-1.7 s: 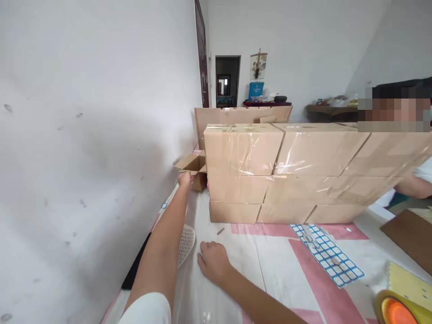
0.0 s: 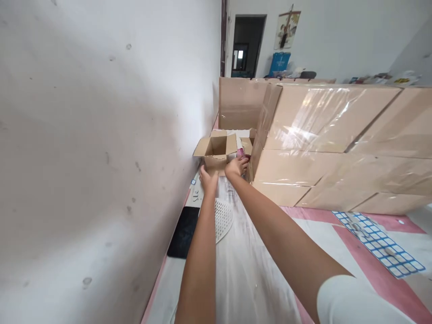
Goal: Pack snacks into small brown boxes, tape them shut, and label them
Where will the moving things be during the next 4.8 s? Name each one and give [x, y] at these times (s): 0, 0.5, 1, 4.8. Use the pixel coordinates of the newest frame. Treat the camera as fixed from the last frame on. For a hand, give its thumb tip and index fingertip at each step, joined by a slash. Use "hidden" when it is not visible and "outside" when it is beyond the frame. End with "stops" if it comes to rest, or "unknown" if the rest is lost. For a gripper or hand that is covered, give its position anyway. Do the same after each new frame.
small brown cardboard box: [217, 154] [219, 152] [217, 143] hidden
left hand: [213, 168]/[204, 163] [220, 164]/[209, 156] [216, 161]/[204, 149] unknown

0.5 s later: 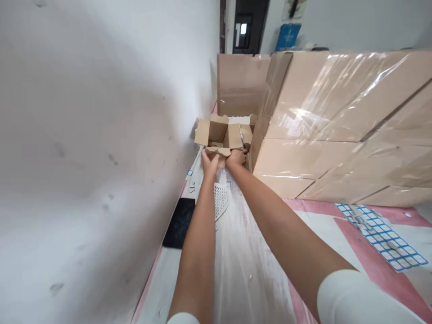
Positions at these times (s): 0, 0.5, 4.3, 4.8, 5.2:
small brown cardboard box: [217, 141] [214, 131] hidden [366, 305] [375, 314]
left hand: [218, 154]/[207, 145] [213, 152]/[199, 139] unknown

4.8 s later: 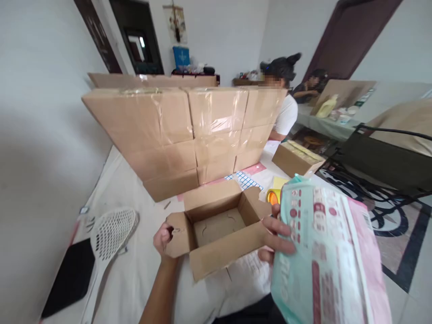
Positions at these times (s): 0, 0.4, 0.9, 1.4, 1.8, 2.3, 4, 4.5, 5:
pink and teal snack packet: hidden [219, 215] [209, 231] [211, 230] [222, 224] [222, 224] hidden hidden hidden

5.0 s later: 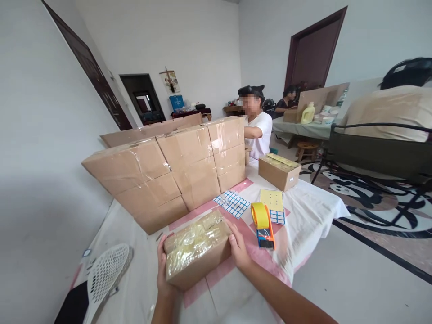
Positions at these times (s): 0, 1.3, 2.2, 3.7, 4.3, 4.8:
orange and blue tape dispenser with yellow tape: [263, 224] [261, 227] [272, 299] [272, 309] outside [253, 227]
left hand: [164, 250]/[164, 236] [150, 273]/[143, 268] [275, 311]/[238, 244] outside outside [189, 311]/[174, 283]
right hand: [230, 235]/[224, 221] [258, 224]/[259, 215] [279, 287]/[254, 263] unknown

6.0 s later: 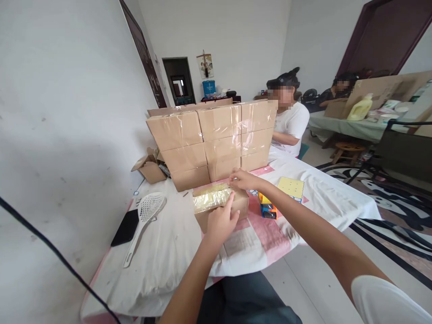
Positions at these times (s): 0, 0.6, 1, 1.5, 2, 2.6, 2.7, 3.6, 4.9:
yellow backing sheet with blue labels: [291, 188] [291, 188] [288, 191] [296, 193] [290, 217] [297, 234] [295, 234] [288, 228] hidden
left hand: [235, 214]/[231, 194] [236, 215]/[231, 199] [238, 216]/[231, 202] [237, 216]/[231, 202] [266, 226]/[262, 213] [258, 234]/[260, 224] [255, 233]/[259, 224] [260, 235]/[258, 230] [243, 226]/[240, 223]
right hand: [229, 184]/[231, 186] [269, 169]/[271, 166] [286, 193]/[298, 182] [296, 192]/[293, 199] [273, 224]/[268, 239] [272, 233]/[263, 248] [271, 232]/[264, 253] [273, 234]/[265, 250] unknown

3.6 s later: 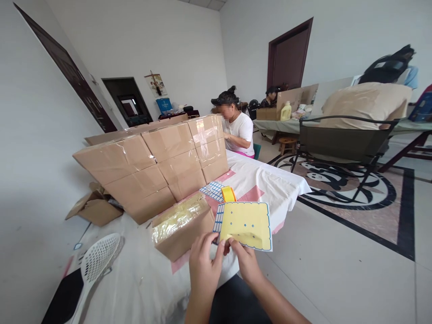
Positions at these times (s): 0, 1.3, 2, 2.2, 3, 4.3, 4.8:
small brown cardboard box: [182, 227] [182, 227] [182, 227] [186, 220] [182, 221] [177, 225] [261, 239]
yellow backing sheet with blue labels: [243, 225] hidden [256, 190] stops
small blue-edged white label: hidden [210, 239] [224, 221] [220, 212] [207, 213] hidden hidden
left hand: [221, 241]/[219, 237] [204, 239]/[203, 236] [187, 226]/[181, 220] [171, 214]/[166, 206] [169, 216]/[166, 207] [150, 239]/[153, 229] [231, 238]/[227, 220]

